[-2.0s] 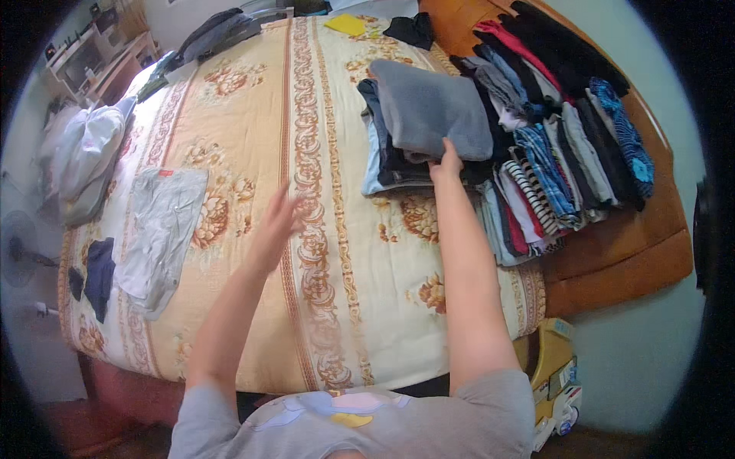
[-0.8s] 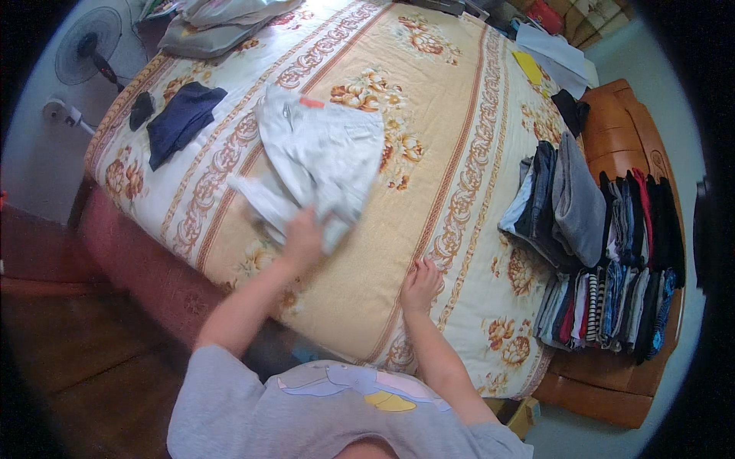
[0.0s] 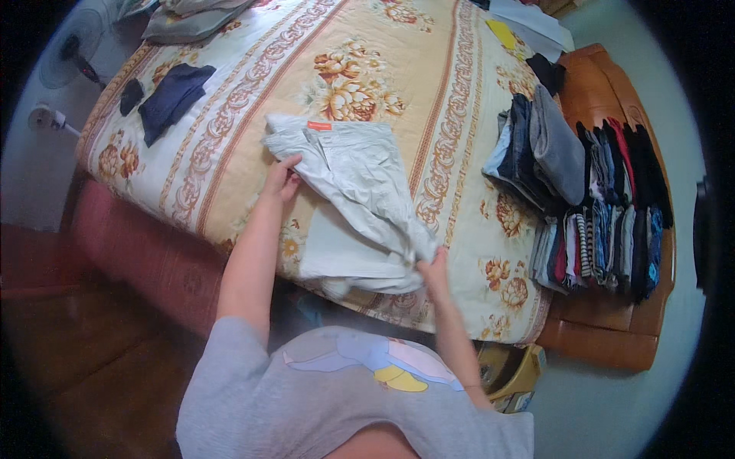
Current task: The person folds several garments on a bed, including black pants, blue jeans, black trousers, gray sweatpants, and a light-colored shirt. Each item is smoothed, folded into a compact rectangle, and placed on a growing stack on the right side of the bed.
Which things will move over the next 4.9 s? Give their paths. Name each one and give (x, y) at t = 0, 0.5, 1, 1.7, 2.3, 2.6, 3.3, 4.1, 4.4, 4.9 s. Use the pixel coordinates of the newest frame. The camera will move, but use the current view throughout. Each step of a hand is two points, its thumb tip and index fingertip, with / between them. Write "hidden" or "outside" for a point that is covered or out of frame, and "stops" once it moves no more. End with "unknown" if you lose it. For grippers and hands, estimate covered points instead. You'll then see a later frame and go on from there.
light-colored pants: (354, 201) (365, 207) (373, 213) (359, 232) (389, 229) (386, 240) (374, 242) (354, 225) (361, 224) (379, 214)
left hand: (297, 157)/(297, 150) (285, 182)/(263, 170) (286, 169)/(290, 170) (248, 225)/(253, 218) (292, 233)/(305, 229) (297, 257)/(309, 258) (240, 215)/(228, 203) (277, 117)/(267, 108) (339, 140)/(341, 112) (355, 117)/(348, 108)
right hand: (420, 261)/(433, 241) (451, 209)/(471, 198) (404, 288)/(404, 281) (463, 282)/(469, 278) (487, 258)/(495, 249) (489, 279)/(485, 281) (427, 268)/(444, 254) (436, 240)/(451, 230) (471, 205)/(480, 193) (496, 210)/(497, 202)

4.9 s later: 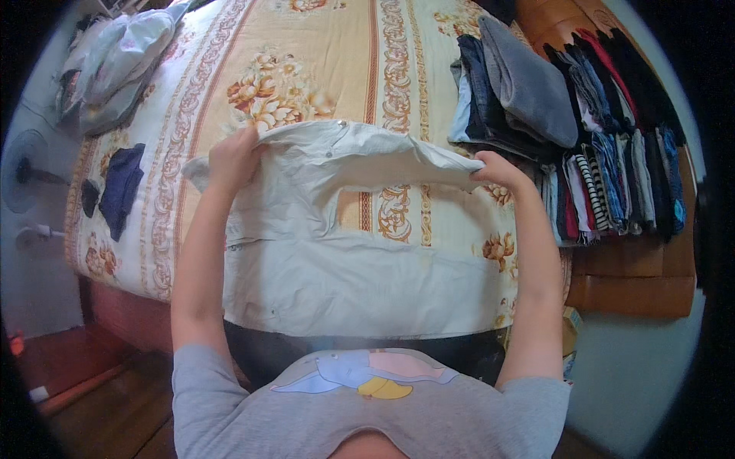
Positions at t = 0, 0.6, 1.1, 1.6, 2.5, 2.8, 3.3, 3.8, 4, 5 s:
light-colored pants: (333, 235) (359, 265) (363, 275) (368, 279) (368, 280) (362, 278) (376, 288) (365, 281) (363, 285) (380, 287)
left hand: (265, 147)/(252, 142) (235, 182)/(224, 177) (284, 310)/(286, 307) (282, 318)/(307, 303) (288, 323)/(315, 304) (298, 318)/(321, 300) (275, 276)/(250, 268) (258, 258)/(251, 257) (251, 256)/(245, 255) (373, 224)/(362, 227)
right hand: (471, 180)/(470, 169) (491, 231)/(487, 225) (482, 301)/(481, 299) (479, 315)/(476, 311) (482, 282)/(489, 282) (488, 278)/(493, 276) (463, 259)/(462, 256) (386, 214)/(388, 217) (382, 217)/(387, 224) (419, 240)/(427, 245)

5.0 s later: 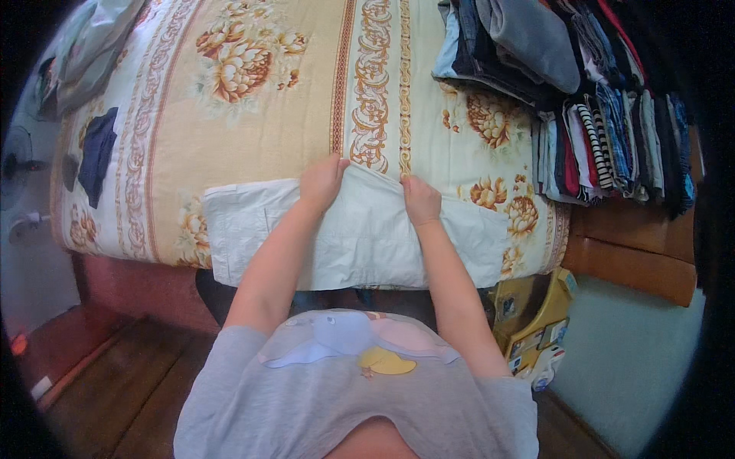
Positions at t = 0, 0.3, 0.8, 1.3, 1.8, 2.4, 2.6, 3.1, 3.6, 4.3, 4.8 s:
light-colored pants: (359, 233) (360, 232) (366, 231) (354, 220) (356, 222) (353, 221) (378, 227) (419, 225) (427, 229) (431, 233) (421, 230)
left hand: (348, 162)/(337, 167) (339, 159)/(333, 166) (342, 177)/(336, 155) (267, 224)/(245, 201) (229, 246)/(218, 229) (233, 249)/(227, 239) (316, 276)/(299, 257) (458, 287)/(468, 275) (397, 250)/(397, 220) (421, 216)/(422, 185) (383, 174)/(362, 151)
right hand: (401, 182)/(410, 188) (410, 184)/(421, 190) (471, 235)/(487, 218) (495, 238)/(500, 235) (491, 239)/(503, 238) (351, 267)/(374, 231) (359, 254)/(374, 226) (476, 240)/(481, 224) (493, 250)/(510, 242) (470, 244)/(492, 230) (482, 235)/(497, 229)

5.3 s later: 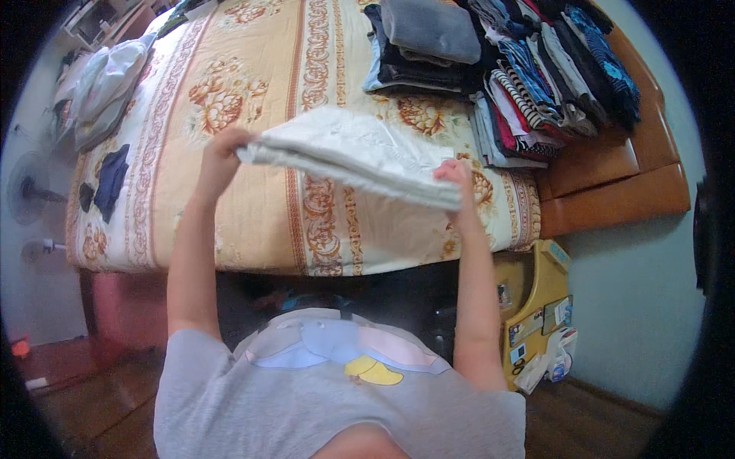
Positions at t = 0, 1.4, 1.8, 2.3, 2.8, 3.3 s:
light-colored pants: (350, 155) (340, 206) (338, 201) (331, 129) outside (434, 21)
left hand: (246, 152)/(254, 134) (290, 195)/(278, 174) (274, 209)/(280, 208) (253, 203)/(238, 191) (254, 210)/(239, 194) (254, 217)/(239, 199)
right hand: (445, 169)/(440, 172) (392, 215)/(420, 209) (389, 216)/(381, 216) (345, 89)/(347, 82) outside (454, 49)/(452, 51)

